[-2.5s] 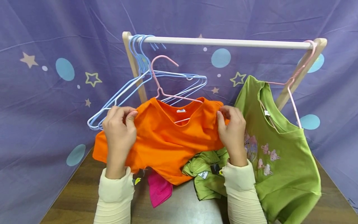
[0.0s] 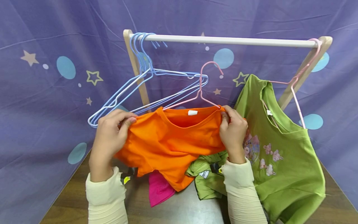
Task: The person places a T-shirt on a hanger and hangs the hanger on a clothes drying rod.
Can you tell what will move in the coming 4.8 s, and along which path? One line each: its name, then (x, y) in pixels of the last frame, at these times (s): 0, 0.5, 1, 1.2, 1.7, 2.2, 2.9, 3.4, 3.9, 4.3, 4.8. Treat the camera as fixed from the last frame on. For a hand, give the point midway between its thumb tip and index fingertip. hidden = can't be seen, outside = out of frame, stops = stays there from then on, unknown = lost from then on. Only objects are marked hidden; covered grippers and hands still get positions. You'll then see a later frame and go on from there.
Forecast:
pink hanger: (200, 96) (196, 97) (195, 97) (193, 99) (185, 102) (178, 102) (172, 96) (168, 96) (177, 98) (182, 101) (188, 99)
left hand: (132, 118) (137, 116) (140, 120) (143, 120) (152, 116) (142, 114) (137, 110) (133, 110) (142, 111) (147, 113) (135, 117)
right hand: (218, 109) (215, 110) (215, 110) (213, 110) (207, 111) (204, 117) (220, 109) (222, 111) (205, 108) (205, 111) (212, 110)

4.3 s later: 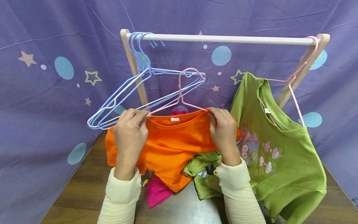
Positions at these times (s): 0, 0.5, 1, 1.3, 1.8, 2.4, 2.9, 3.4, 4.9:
orange T-shirt: (171, 146) (173, 146) (171, 144) (171, 144) (172, 144) (172, 145) (176, 146) (176, 149) (181, 151)
pink hanger: (181, 101) (187, 99) (195, 94) (199, 94) (199, 94) (199, 95) (196, 96) (195, 99) (208, 103)
left hand: (146, 112) (134, 117) (130, 116) (127, 119) (134, 121) (132, 120) (143, 118) (147, 127) (163, 128)
right hand: (204, 110) (211, 109) (218, 109) (220, 108) (220, 108) (220, 108) (218, 109) (215, 110) (197, 109)

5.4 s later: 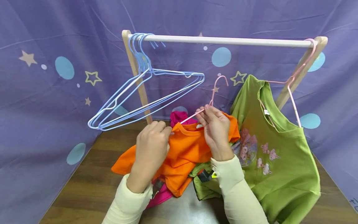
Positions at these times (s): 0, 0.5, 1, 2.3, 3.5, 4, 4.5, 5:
orange T-shirt: (182, 152) (183, 146) (187, 143) (234, 139) (257, 151) (257, 153) (257, 153) (256, 144)
pink hanger: (211, 105) (210, 89) (219, 70) (267, 68) (283, 79) stops
left hand: (164, 130) (163, 128) (162, 126) (109, 107) (112, 107) (116, 108) (124, 109) (132, 112)
right hand: (201, 106) (200, 90) (207, 72) (258, 70) (277, 84) (282, 89) (289, 88) (267, 83)

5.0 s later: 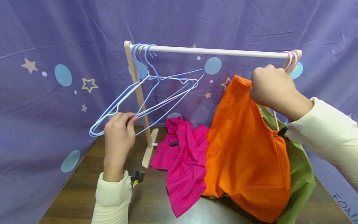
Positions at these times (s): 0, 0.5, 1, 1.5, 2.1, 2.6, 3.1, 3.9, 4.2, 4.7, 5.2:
blue hanger: (159, 90) (166, 89) (168, 83) (173, 94) (173, 105) (168, 110) (166, 112) (164, 119) (162, 119) (159, 118) (156, 115)
magenta T-shirt: (182, 161) (182, 161) (182, 161) (182, 161) (182, 161) (182, 161) (180, 159) (183, 156) (182, 155) (181, 154) (184, 146)
left hand: (131, 116) (138, 117) (143, 117) (141, 124) (138, 130) (131, 133) (129, 134) (123, 138) (123, 138) (118, 139) (114, 139)
right hand: (255, 89) (227, 95) (205, 106) (190, 123) (174, 134) (174, 134) (184, 131) (200, 126) (192, 124) (194, 117) (202, 109)

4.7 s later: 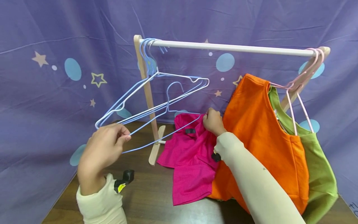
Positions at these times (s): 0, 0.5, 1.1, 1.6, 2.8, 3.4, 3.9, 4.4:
blue hanger: (167, 117) (164, 113) (164, 113) (164, 113) (178, 111) (176, 112) (183, 112) (183, 110)
magenta T-shirt: (190, 157) (194, 150) (193, 155) (193, 155) (193, 154) stops
left hand: (125, 137) (120, 137) (121, 137) (121, 137) (136, 135) (135, 135) (144, 137) (145, 136)
right hand: (202, 116) (211, 108) (206, 122) (208, 115) (212, 103) (209, 105) (211, 101) (202, 100)

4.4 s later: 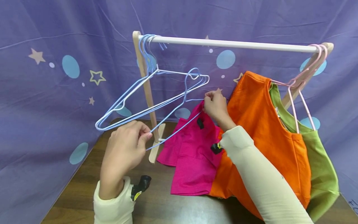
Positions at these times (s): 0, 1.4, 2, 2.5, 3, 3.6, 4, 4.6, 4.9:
blue hanger: (183, 108) (178, 109) (180, 111) (180, 111) (177, 111) (177, 111) (180, 112) (181, 107) (180, 107)
left hand: (145, 134) (139, 134) (141, 135) (141, 133) (138, 133) (135, 131) (139, 131) (150, 122) (174, 131)
right hand: (202, 98) (208, 106) (196, 102) (197, 107) (192, 107) (186, 106) (184, 106) (185, 103) (186, 101)

